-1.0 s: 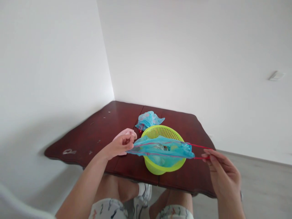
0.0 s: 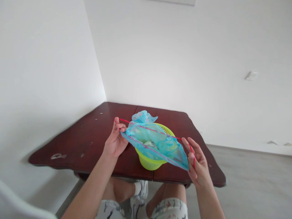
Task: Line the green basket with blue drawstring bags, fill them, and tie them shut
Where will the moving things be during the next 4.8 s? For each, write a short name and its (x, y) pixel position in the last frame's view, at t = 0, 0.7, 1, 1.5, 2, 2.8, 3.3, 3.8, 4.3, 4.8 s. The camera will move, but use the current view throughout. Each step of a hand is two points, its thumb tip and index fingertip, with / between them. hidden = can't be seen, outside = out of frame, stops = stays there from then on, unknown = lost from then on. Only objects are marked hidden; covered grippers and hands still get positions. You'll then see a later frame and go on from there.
blue drawstring bag with trash: (154, 143) (152, 144) (150, 149) (150, 148) (156, 156) (160, 143) (156, 139) (155, 158) (154, 157) (157, 159)
left hand: (120, 129)/(117, 119) (131, 140)/(127, 120) (124, 154)/(127, 117) (116, 129)/(120, 123) (115, 139)/(139, 140) (114, 127)/(129, 118) (127, 115)/(120, 97) (172, 139)/(173, 123) (159, 128)/(165, 139) (160, 127)/(160, 140)
right hand: (189, 152)/(188, 140) (211, 152)/(181, 151) (208, 151)/(173, 154) (212, 155)/(179, 144) (197, 145)/(169, 150) (218, 159)/(198, 131) (201, 135)/(210, 122) (157, 140)/(150, 146) (158, 147)/(155, 152) (164, 140)/(165, 137)

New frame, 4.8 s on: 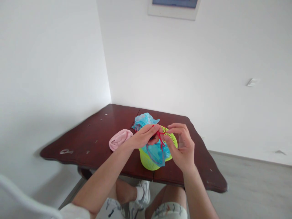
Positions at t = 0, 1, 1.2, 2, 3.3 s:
blue drawstring bag with trash: (158, 152) (159, 147) (155, 147) (161, 163) (161, 146)
left hand: (161, 125)/(161, 137) (157, 120)/(162, 131) (154, 117)/(160, 127) (165, 140)/(175, 133) (160, 149)/(153, 149)
right hand: (165, 136)/(165, 133) (169, 133)/(168, 140) (166, 139)/(166, 145) (163, 135)/(159, 141) (178, 135)/(177, 130)

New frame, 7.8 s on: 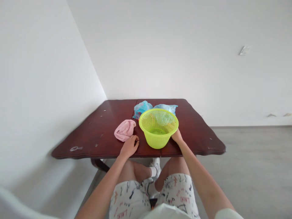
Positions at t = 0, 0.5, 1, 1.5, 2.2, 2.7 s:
right hand: (167, 128)/(168, 125) (172, 130)/(171, 126) (170, 135)/(165, 131) stops

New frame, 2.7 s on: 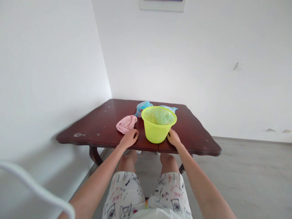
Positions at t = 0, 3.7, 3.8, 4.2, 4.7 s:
pink cloth: (126, 124) hidden (160, 121) (151, 99) (130, 131)
left hand: (137, 135)/(137, 135) (161, 127)/(151, 120) (161, 126)/(151, 119) (156, 123)/(145, 107) (133, 131)/(134, 119)

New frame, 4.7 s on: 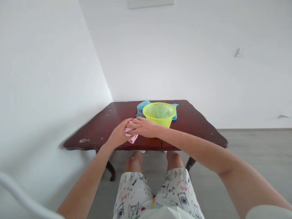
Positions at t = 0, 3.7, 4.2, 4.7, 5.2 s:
blue drawstring bag: (142, 108) (145, 105) (149, 102) (152, 100) (153, 100)
pink cloth: (131, 133) (125, 117) stops
left hand: (133, 132)/(133, 120) (147, 110)/(145, 110) (151, 102)/(148, 100) (154, 100)/(153, 97) (150, 98)/(148, 96)

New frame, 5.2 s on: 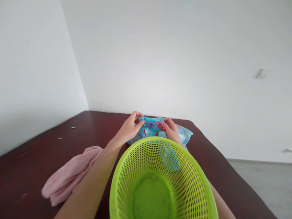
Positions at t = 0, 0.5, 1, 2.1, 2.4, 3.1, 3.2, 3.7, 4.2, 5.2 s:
left hand: (144, 121)/(143, 117) (147, 117)/(145, 119) (149, 121)/(146, 119) (139, 118)/(133, 117) (131, 113)/(126, 122) (135, 119)/(130, 118) (145, 130)/(142, 118) (122, 126)/(129, 124) (118, 122)/(129, 117) (116, 117)/(121, 99)
right hand: (159, 122)/(161, 124) (155, 127)/(159, 128) (156, 129)/(155, 125) (165, 120)/(168, 123) (167, 119)/(169, 121) (168, 117)/(169, 120) (166, 117)/(167, 121) (167, 118)/(169, 122) (182, 114)/(185, 119) (180, 114)/(182, 111)

